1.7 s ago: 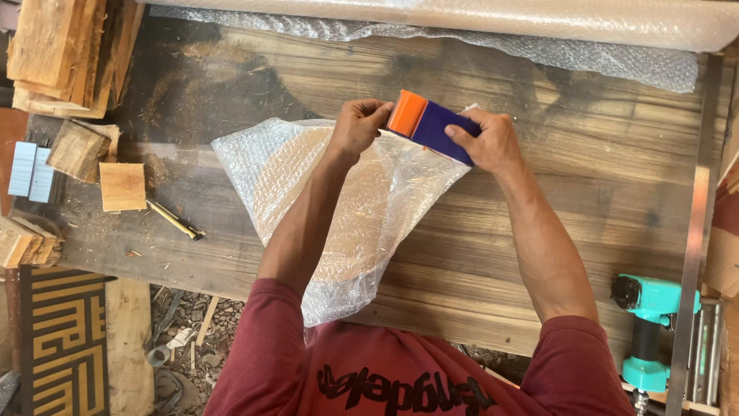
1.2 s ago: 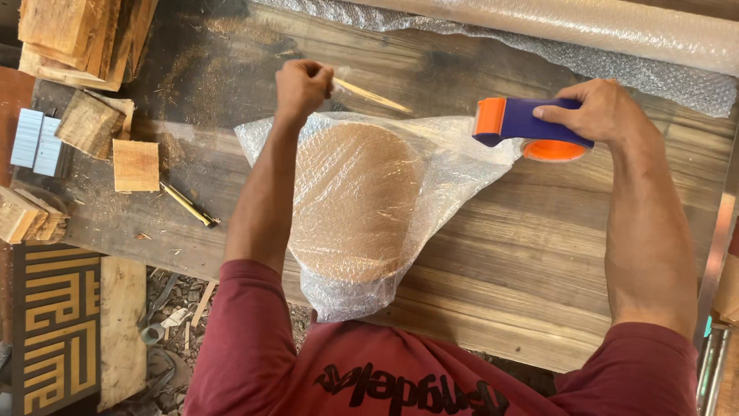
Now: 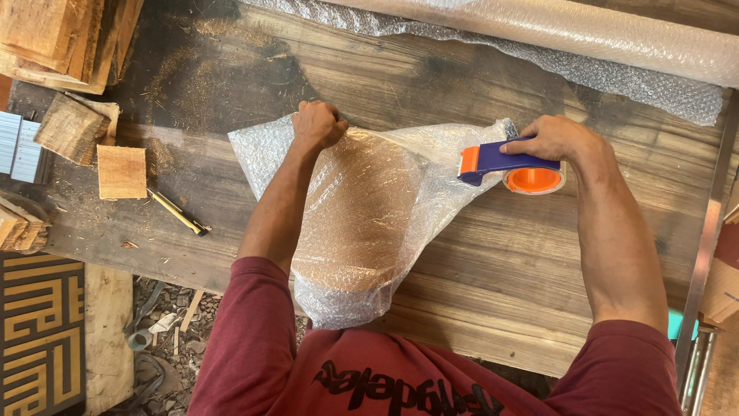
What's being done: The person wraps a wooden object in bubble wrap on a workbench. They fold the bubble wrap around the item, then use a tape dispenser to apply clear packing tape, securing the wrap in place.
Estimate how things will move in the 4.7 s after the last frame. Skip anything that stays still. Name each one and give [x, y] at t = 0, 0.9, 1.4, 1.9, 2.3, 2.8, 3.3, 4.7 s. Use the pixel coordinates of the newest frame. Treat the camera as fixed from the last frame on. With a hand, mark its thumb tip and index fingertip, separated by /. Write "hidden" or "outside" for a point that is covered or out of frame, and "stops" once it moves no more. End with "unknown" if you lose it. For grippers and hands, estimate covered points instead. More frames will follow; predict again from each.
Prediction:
orange and blue tape dispenser: [510, 162] [505, 170] [505, 174] [523, 177] [594, 192] [590, 197] [558, 201] [575, 176]
left hand: [344, 125]/[337, 125] [422, 145]/[417, 130] [455, 162]/[447, 144] [455, 159]/[448, 137] [456, 160]/[448, 136] [492, 179]/[491, 170] [498, 186]/[508, 162] [496, 182]/[514, 145]
right hand: [505, 152]/[519, 157] [496, 161]/[510, 154] [502, 167]/[513, 162] [524, 174]/[533, 171] [593, 189]/[609, 192] [590, 193]/[604, 186] [552, 202]/[579, 197] [548, 190]/[572, 193]

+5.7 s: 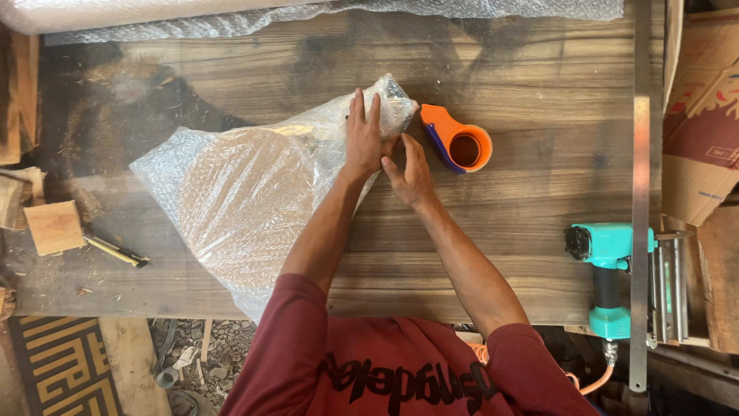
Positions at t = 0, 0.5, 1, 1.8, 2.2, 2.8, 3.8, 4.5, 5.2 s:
round wooden object in bubble wrap: [248, 208] [262, 213] [229, 199] [190, 193] [163, 170] [176, 167] [165, 171] [161, 175] [153, 178]
left hand: [399, 138]/[377, 94] [291, 155]/[273, 128] [249, 173]/[230, 148] [209, 232]/[158, 228] [192, 207]/[141, 192] [208, 244]/[185, 223] [212, 266]/[204, 264] [222, 291]/[209, 286] [186, 258]/[181, 239]
right hand: [383, 159]/[402, 133] [284, 267]/[291, 209] [259, 236]/[268, 179] [238, 235]/[267, 182] [217, 232]/[238, 177] [250, 262]/[229, 255] [222, 274]/[218, 265] [224, 303]/[203, 260] [212, 253]/[224, 246]

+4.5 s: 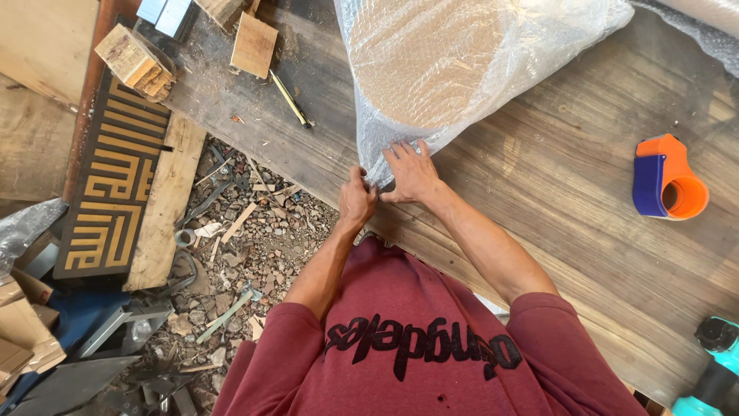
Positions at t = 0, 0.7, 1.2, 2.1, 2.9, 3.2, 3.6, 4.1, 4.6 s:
orange and blue tape dispenser: [667, 179] [667, 179] [667, 179] [667, 179] [667, 179] [667, 179] [667, 179] [668, 178] [636, 171]
left hand: [377, 187]/[366, 177] [391, 138]/[398, 120] [398, 112]/[406, 101] [406, 138]/[411, 132] [422, 114]/[417, 107] [424, 110]/[421, 112] [453, 114]/[445, 116] [618, 185]/[618, 164] [633, 137]/[596, 116]
right hand: [382, 198]/[384, 150] [396, 148]/[403, 149] [398, 150]/[398, 132] [419, 137]/[421, 143] [429, 112]/[430, 107] [450, 105]/[455, 95] [564, 123]/[581, 117] [633, 190]/[671, 181] [675, 190]/[677, 172]

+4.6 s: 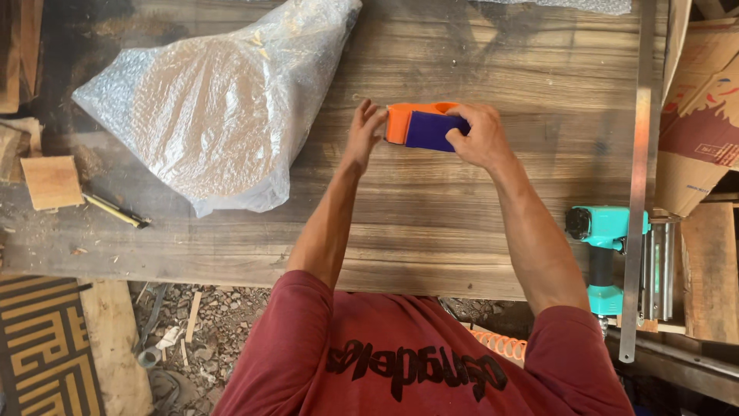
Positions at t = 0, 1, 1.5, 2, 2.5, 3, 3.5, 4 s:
orange and blue tape dispenser: [430, 126] [238, 215] [194, 178] [154, 199] [145, 146] [149, 120] [167, 114] [180, 114]
left hand: [388, 109]/[367, 99] [241, 246]/[247, 255] [232, 254]/[232, 250] [234, 220]/[236, 217] [226, 201]/[234, 205] [224, 203]/[218, 223] [211, 164]/[198, 158] [213, 153]/[200, 160]
right hand: [453, 132]/[444, 118] [232, 227]/[249, 182] [193, 201]/[195, 148] [168, 232]/[166, 187] [157, 179]/[146, 135] [159, 148]/[147, 109] [173, 139]/[158, 101] [186, 126]/[154, 91]

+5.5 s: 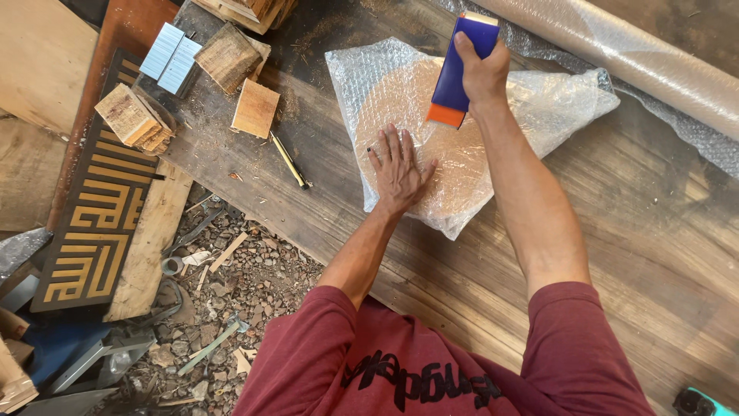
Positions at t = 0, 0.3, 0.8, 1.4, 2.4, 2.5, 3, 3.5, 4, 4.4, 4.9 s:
orange and blue tape dispenser: [463, 69] [468, 69] [451, 58] [496, 37] [564, 202] [552, 207] [561, 230] stops
round wooden object in bubble wrap: [427, 136] [427, 136] [427, 136] [427, 136] [431, 134] [430, 133] [429, 133] [428, 135] [405, 140] [402, 141] [422, 152]
left hand: [436, 160]/[404, 130] [433, 133]/[424, 123] [424, 129]/[426, 134] [419, 146]/[421, 103] [403, 152]/[372, 125] [403, 151]/[372, 125] [402, 148]/[388, 119] [403, 164]/[382, 128] [394, 182]/[359, 150] [382, 156]/[341, 128] [401, 175]/[357, 148]
right hand: [458, 34]/[468, 37] [455, 47]/[472, 41] [415, 65]/[447, 57] [452, 50]/[482, 46] [517, 184]/[540, 177] [510, 192]/[532, 181] [449, 193]/[498, 175] [446, 204]/[483, 184] [445, 196]/[472, 163] [383, 225]/[405, 170] [434, 236]/[425, 199]

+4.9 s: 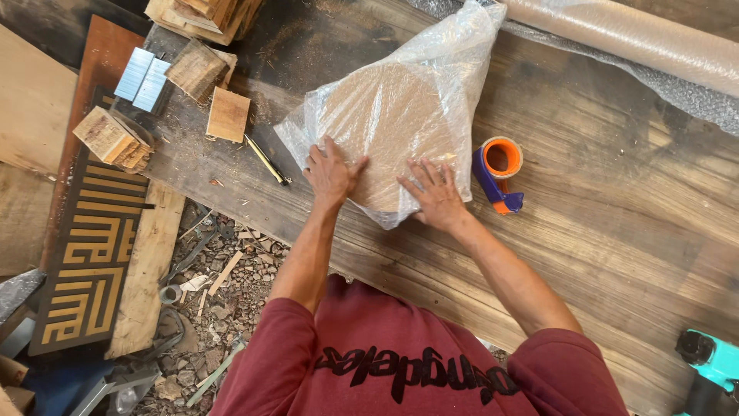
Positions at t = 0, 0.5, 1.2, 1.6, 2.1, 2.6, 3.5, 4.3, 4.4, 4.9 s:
round wooden object in bubble wrap: [389, 135] [411, 143] [419, 145] [428, 164] [439, 156] [465, 133] stops
left hand: [371, 158]/[327, 139] [384, 172]/[355, 161] [376, 127]/[352, 110] [376, 164]/[356, 155] [396, 183]/[373, 182] [430, 203]/[395, 181] [405, 216]/[400, 212] [417, 212]/[410, 207] [407, 211]/[420, 190] [419, 208]/[426, 205]
right hand: [414, 216]/[399, 180] [440, 228]/[431, 175] [397, 222]/[399, 184] [438, 242]/[422, 210] [477, 216]/[467, 190] [476, 210]/[479, 178] [411, 244]/[414, 202] [428, 226]/[421, 210] [432, 223]/[422, 206] [430, 220]/[428, 210]

